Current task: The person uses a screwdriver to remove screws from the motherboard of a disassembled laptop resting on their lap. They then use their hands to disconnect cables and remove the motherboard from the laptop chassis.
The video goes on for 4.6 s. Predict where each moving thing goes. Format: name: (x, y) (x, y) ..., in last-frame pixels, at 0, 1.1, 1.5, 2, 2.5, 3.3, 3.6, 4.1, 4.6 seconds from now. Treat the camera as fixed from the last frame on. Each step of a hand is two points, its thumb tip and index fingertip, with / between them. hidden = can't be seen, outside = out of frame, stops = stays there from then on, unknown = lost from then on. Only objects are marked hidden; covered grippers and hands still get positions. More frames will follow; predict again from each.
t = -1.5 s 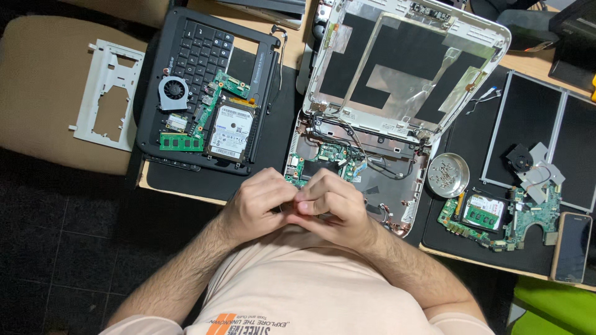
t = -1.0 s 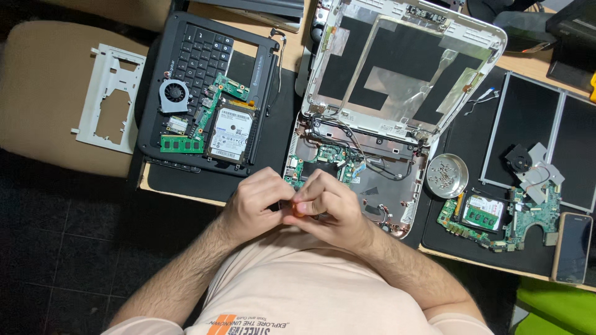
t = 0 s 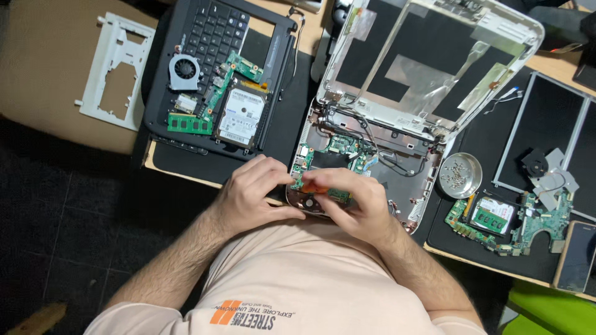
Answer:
orange-handled screwdriver: (313, 187) (300, 198) (300, 196) (375, 198) (416, 198) (414, 197) (425, 205) (426, 216) (430, 205)
left hand: (310, 209)/(292, 183) (307, 207)/(289, 195) (308, 207)/(289, 196) (307, 210)/(300, 191) (308, 207)/(300, 194) (309, 205)/(300, 194) (306, 186)/(305, 179) (293, 165)/(315, 164) (346, 165)/(353, 153)
right hand: (314, 193)/(313, 181) (305, 201)/(301, 196) (300, 201)/(303, 195) (362, 208)/(388, 176) (412, 202)/(429, 177) (408, 199)/(424, 174) (416, 207)/(428, 185) (426, 218)/(437, 198) (430, 215)/(438, 206)

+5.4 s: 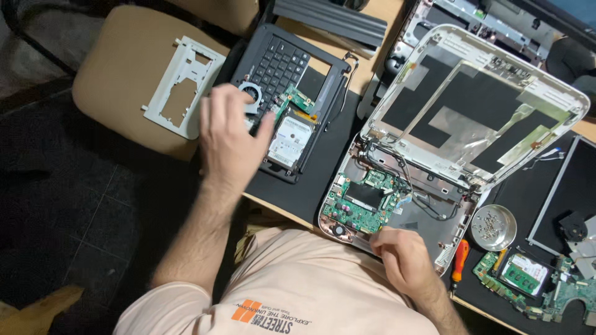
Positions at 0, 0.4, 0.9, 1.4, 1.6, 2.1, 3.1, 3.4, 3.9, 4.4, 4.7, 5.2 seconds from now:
small silver cooling fan: (249, 96) (248, 96) (363, 184) (359, 171) (358, 167) stops
left hand: (272, 111)/(249, 101) (254, 108)/(237, 84) (352, 193)/(369, 174) (348, 175)/(365, 151) (346, 174)/(357, 148) (346, 172)/(356, 162) (373, 194)/(373, 177) (373, 195)/(373, 179) (370, 192)/(372, 178) (373, 192)/(375, 179) (375, 193)/(377, 178) (369, 193)/(374, 180)
right hand: (388, 242)/(375, 246) (388, 244)/(376, 256) (370, 203)/(371, 183) (366, 181)/(368, 178) (365, 179)/(365, 176) (366, 179)/(360, 175) (450, 272)/(426, 280) outside outside outside outside/(449, 331) (499, 281)/(475, 293)

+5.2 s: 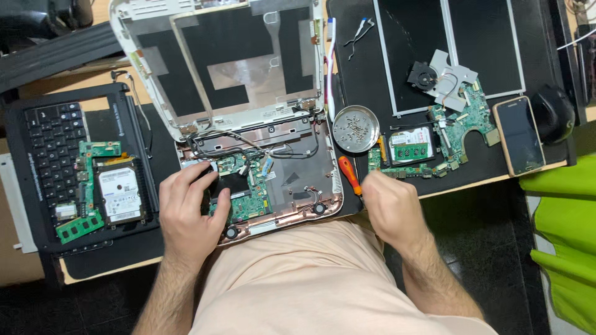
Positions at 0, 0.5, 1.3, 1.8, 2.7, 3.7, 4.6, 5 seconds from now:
orange-handled screwdriver: (351, 177) (350, 174) (373, 167) (380, 132) (389, 124) (232, 122) (233, 135) (226, 140)
small silver cooling fan: (197, 167) (198, 166) (197, 161) (194, 161) (193, 162) (184, 170) (189, 167) (189, 167)
left hand: (225, 186)/(217, 174) (226, 187)/(217, 173) (237, 181)/(227, 169) (239, 176)/(231, 168) (240, 180)/(231, 171) (201, 175)/(187, 169) (206, 170)/(203, 171) (207, 170)/(203, 173)
right hand: (372, 180)/(370, 200) (352, 180)/(351, 159) (360, 167)/(369, 161) (367, 124)/(381, 122) (375, 118)/(390, 115) (218, 136)/(226, 86) (225, 153)/(226, 107) (219, 157)/(214, 109)

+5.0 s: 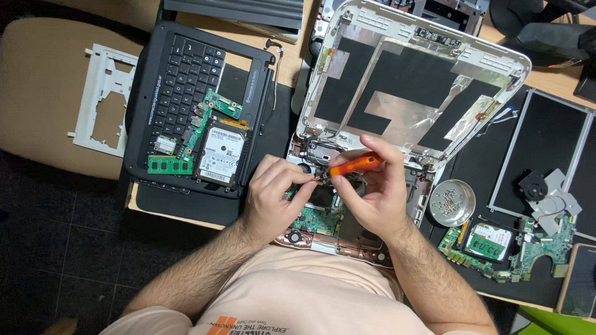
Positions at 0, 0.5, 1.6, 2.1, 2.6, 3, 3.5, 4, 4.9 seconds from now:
orange-handled screwdriver: (355, 166) (336, 152) (309, 146) (308, 147) (307, 148) (307, 148) (298, 149) (296, 149) (299, 143)
left hand: (314, 179)/(311, 180) (317, 216)/(311, 187) (315, 213)/(306, 178) stops
right hand: (337, 176)/(366, 137) (325, 161)/(343, 125) (305, 152)/(311, 118) (306, 153)/(309, 121) (305, 153)/(306, 122) (303, 153)/(306, 121) (296, 155)/(298, 132) (293, 152)/(295, 135) (295, 148)/(307, 133)

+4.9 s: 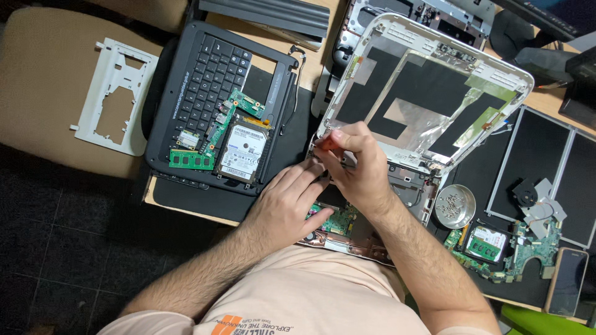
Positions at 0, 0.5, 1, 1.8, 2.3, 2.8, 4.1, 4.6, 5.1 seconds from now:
right hand: (321, 148)/(336, 133) (320, 144)/(330, 124) (323, 147)/(335, 124) (321, 144)/(330, 118) (317, 148)/(319, 124) (319, 147)/(330, 128) (321, 147)/(324, 118) (320, 147)/(328, 126) (316, 148)/(330, 126)

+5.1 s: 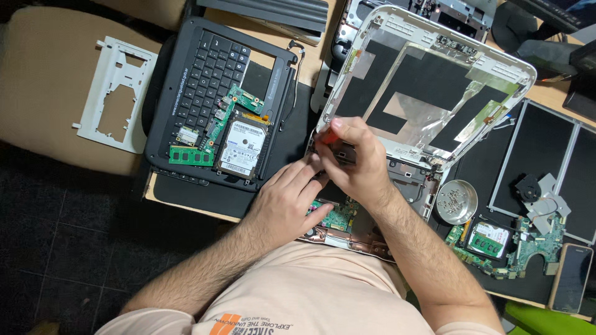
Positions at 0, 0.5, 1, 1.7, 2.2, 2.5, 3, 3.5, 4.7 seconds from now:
orange-handled screwdriver: (328, 137) (330, 136) (329, 136) (332, 135) (371, 154) (361, 159) (359, 167) (344, 157) (324, 182)
left hand: (331, 203)/(322, 183) (333, 203)/(325, 181) (333, 203)/(326, 180) (332, 202)/(326, 179) (325, 208)/(314, 183) (327, 212)/(316, 180) (326, 216)/(316, 181) (329, 224)/(316, 184) (328, 221)/(318, 185)
right hand: (316, 144)/(329, 121) (320, 140)/(334, 118) (321, 142)/(335, 123) (323, 142)/(338, 123) (356, 161)/(380, 136) (349, 166)/(368, 142) (349, 174)/(364, 152) (338, 168)/(356, 138) (320, 184)/(321, 172)

